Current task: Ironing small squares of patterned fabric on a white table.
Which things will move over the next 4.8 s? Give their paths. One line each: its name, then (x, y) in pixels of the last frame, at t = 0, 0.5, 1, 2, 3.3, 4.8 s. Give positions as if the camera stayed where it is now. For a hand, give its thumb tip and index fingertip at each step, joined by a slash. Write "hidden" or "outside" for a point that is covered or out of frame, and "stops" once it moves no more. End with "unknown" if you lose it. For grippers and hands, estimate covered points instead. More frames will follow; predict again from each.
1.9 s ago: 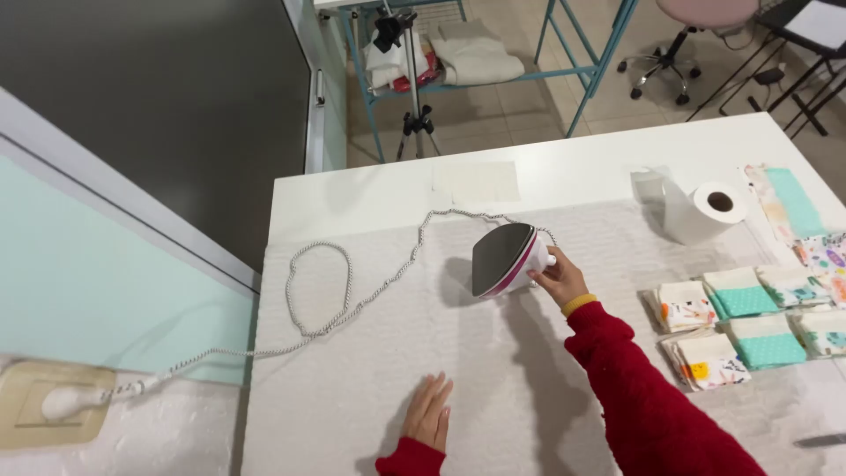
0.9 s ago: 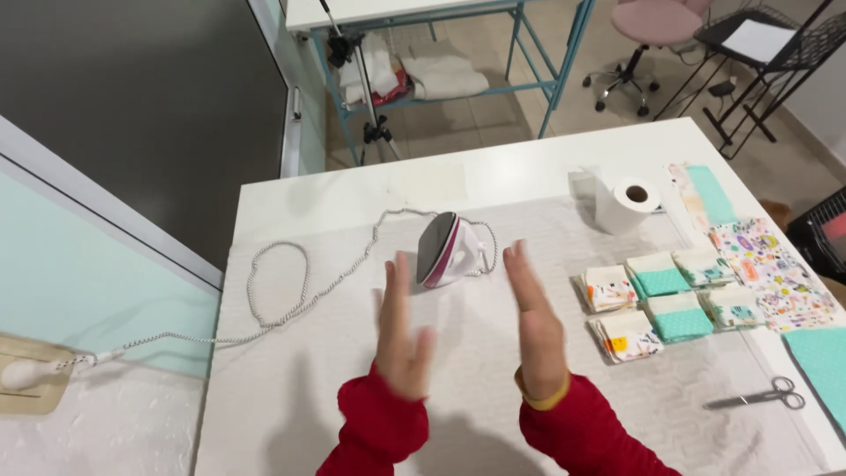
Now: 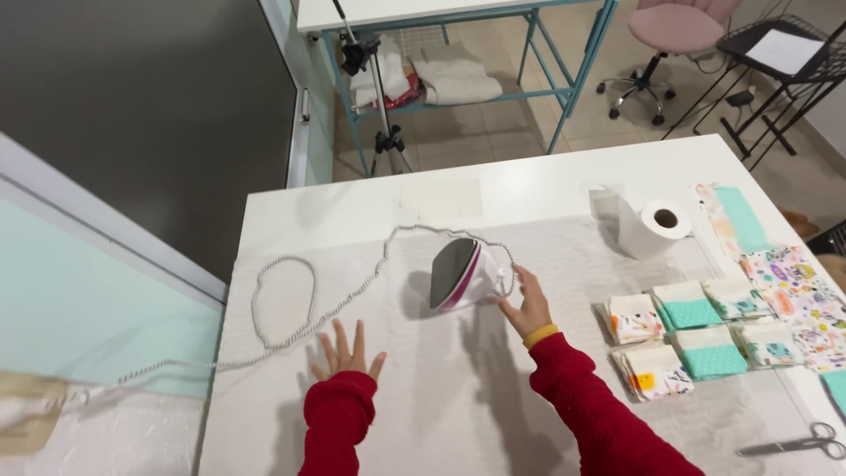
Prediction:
white and magenta iron: (467, 275) (448, 283) (464, 299) (511, 277) stops
fabric square with rainbow print: (656, 374) (656, 374) (656, 374) (675, 364) (520, 405) (413, 369)
fabric square with orange and star print: hidden hidden hidden hidden (686, 369) (654, 352)
left hand: (385, 354)/(360, 320) (344, 322)/(335, 304) (341, 322)/(332, 302) (473, 308)/(445, 283) (498, 402)/(493, 387) (440, 393)/(433, 372)
right hand: (497, 294)/(516, 260) (450, 280)/(452, 274) (451, 296)/(473, 288) (621, 376)/(619, 367) (565, 404)/(553, 392) (659, 365)/(663, 355)

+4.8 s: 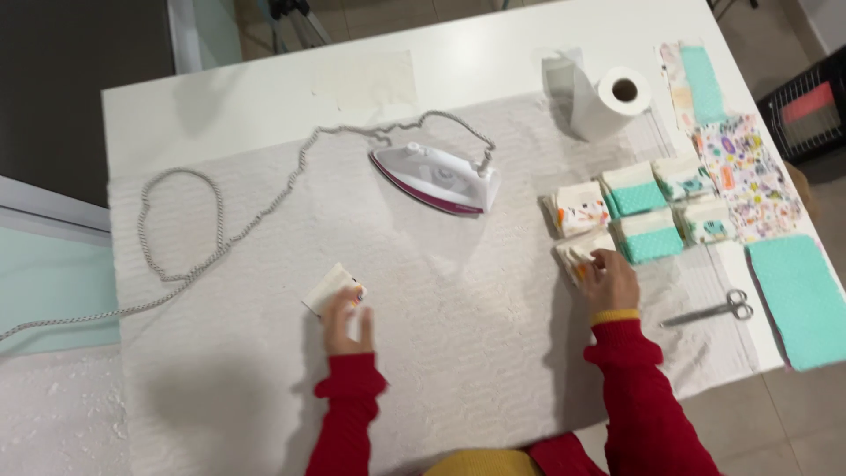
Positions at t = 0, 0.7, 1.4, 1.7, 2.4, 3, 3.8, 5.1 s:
white and magenta iron: (436, 178) (416, 171) (443, 324) (436, 329) (416, 327) (414, 328) (420, 325) (403, 299)
fabric square with orange and star print: (586, 257) (415, 312) (400, 339) stops
left hand: (367, 310)/(358, 291) (407, 321)/(399, 303) (366, 337)/(359, 336) (349, 339)/(348, 336) (347, 340)/(346, 334) (345, 341)/(345, 337) (351, 344)/(352, 338) (380, 350)/(384, 334)
right hand: (588, 266)/(594, 257) (407, 162)/(422, 133) (433, 328)/(456, 320) (421, 336)/(446, 323) (402, 335)/(430, 323) (400, 336)/(427, 323) (407, 333)/(434, 316) (394, 309)/(420, 303)

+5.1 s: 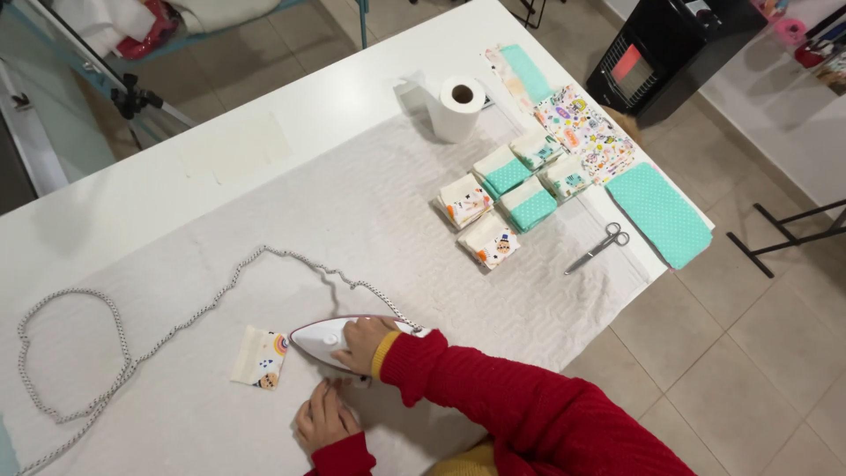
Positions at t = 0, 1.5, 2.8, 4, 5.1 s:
white and magenta iron: (344, 345) (335, 356) (376, 361) (373, 356) (413, 277)
fabric square with orange and star print: (357, 381) (357, 381) (357, 381) (357, 381) (370, 365)
left hand: (337, 403)/(336, 386) (309, 410)/(316, 400) (333, 410)/(328, 392) (324, 411)/(314, 396) (354, 351)/(343, 334)
right hand: (337, 357)/(360, 341) (332, 371)/(357, 352) (371, 363)/(396, 345) (369, 359)/(391, 342) (482, 255)/(479, 247)

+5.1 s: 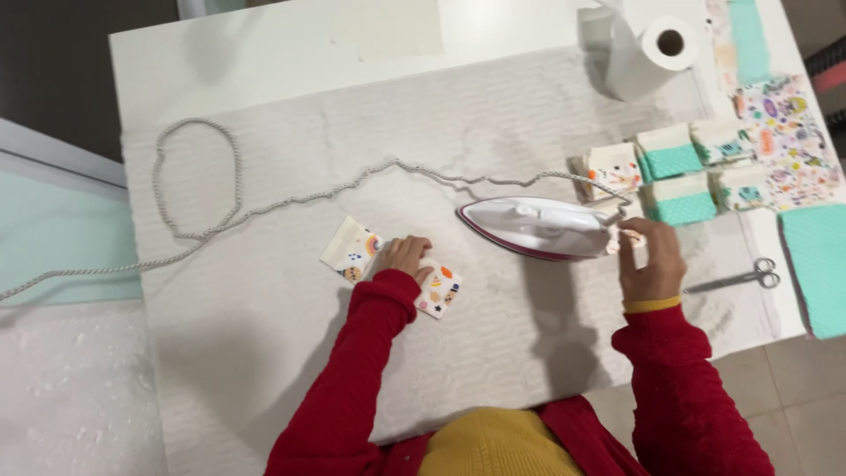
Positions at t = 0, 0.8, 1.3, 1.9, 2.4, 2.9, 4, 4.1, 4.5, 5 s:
white and magenta iron: (537, 227) (537, 227) (483, 277) (423, 273) (420, 274) (447, 296) (444, 273) (441, 270) (448, 285) (435, 284)
braided iron power cord: (315, 197) (315, 197) (315, 197) (315, 197) (315, 197) (321, 223) (484, 213) (481, 189) (475, 150) (495, 215)
left hand: (431, 270)/(427, 250) (445, 325)/(444, 319) (404, 299)/(406, 287) (385, 299)/(386, 285) (374, 317)/(382, 308) unknown
right hand: (620, 234)/(624, 224) (569, 224)/(582, 203) (486, 254)/(503, 264) (414, 265)/(435, 261) (408, 265)/(432, 256) (492, 260)/(503, 239) (692, 175)/(663, 149) (697, 121)/(675, 79) (574, 29)/outside (440, 275)/(442, 247)

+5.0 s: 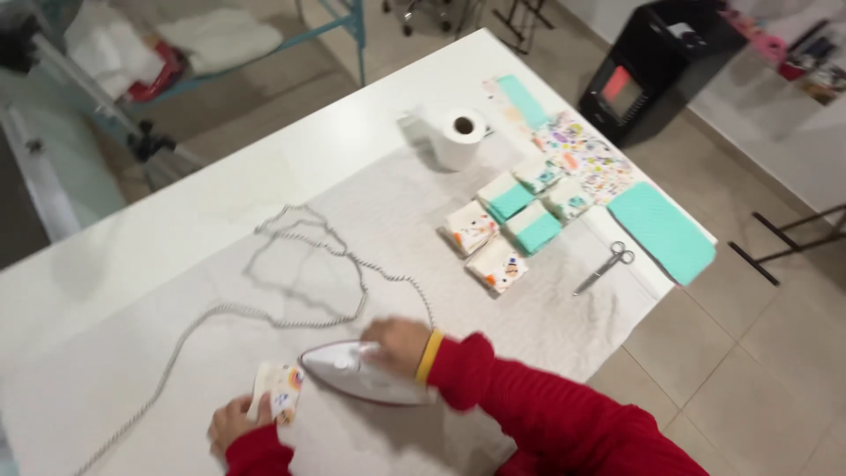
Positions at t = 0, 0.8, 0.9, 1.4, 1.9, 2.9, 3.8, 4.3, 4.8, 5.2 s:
white and magenta iron: (365, 373) (358, 361) (360, 362) (369, 318) (370, 290) (370, 290) (380, 396) (398, 330) (407, 308) (407, 308)
fabric square with rainbow print: (276, 393) (274, 424) stops
fabric square with orange and star print: (367, 366) (367, 366) (367, 366) (367, 366) (375, 360) (386, 393) (382, 397) (380, 399) (382, 398) (377, 385)
left hand: (266, 398)/(248, 404) (255, 426)/(233, 419) (257, 426)/(235, 419) (308, 404)/(293, 391) (355, 361)/(336, 349) (375, 441)/(375, 432) (313, 463)/(310, 457) (364, 421)/(346, 418) (373, 407)/(360, 402) (359, 392)/(334, 379)
right hand: (362, 361)/(357, 335) (351, 375)/(367, 354) (351, 370)/(369, 351) (356, 320)/(363, 292) (384, 291)/(379, 274) (397, 305)/(390, 301) (370, 406)/(385, 379) (375, 339)/(398, 317) (382, 401)/(373, 372) (404, 405)/(385, 382)

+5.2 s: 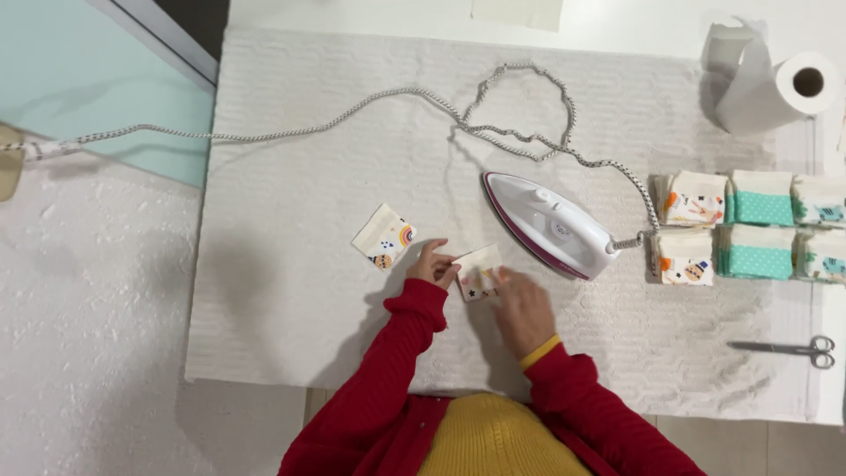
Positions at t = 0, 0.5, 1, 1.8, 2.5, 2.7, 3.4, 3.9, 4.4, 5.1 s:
fabric square with orange and star print: (480, 272) (485, 276) (488, 271) (476, 283) (478, 291) (474, 288) (381, 251) (368, 237) (387, 233) (387, 233)
left hand: (459, 266)/(446, 240) (464, 262)/(453, 246) (474, 261)/(468, 246) (438, 274)/(442, 261) (463, 273)/(467, 249) (467, 271)/(465, 259) (356, 250)/(351, 239) (354, 246)/(338, 237) (417, 253)/(401, 214) (493, 298)/(494, 264)
right hand: (495, 307)/(494, 278) (462, 339)/(457, 301) (466, 336)/(464, 297) (507, 295)/(511, 266) (522, 315)/(520, 278) (503, 305)/(503, 283) (383, 243)/(382, 233) (375, 224)/(370, 194) (585, 317)/(584, 305) (693, 274)/(696, 247)

